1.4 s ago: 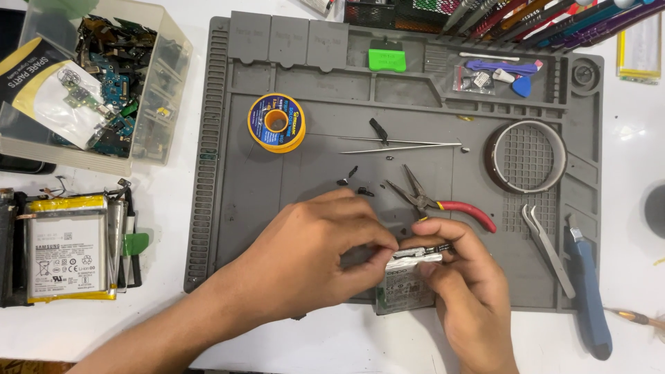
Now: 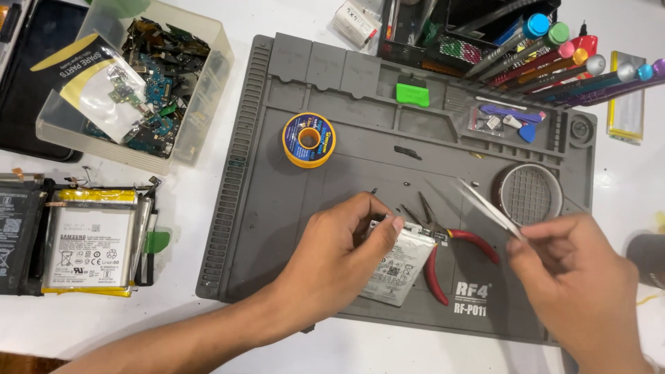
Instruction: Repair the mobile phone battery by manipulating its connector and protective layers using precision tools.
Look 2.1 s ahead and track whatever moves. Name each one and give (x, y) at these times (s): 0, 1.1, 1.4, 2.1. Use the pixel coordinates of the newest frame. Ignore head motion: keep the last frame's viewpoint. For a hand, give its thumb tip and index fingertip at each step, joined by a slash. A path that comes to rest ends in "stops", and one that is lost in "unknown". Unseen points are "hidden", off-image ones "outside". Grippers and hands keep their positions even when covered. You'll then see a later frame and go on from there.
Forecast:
silver-white phone battery: (398, 265) (399, 272) (395, 277) (397, 285)
straight metal tweezers: (492, 212) (463, 269) (456, 268) (454, 270)
right hand: (520, 242)/(528, 232) (481, 283)/(481, 270) (481, 287)/(477, 270) (475, 288)/(476, 279)

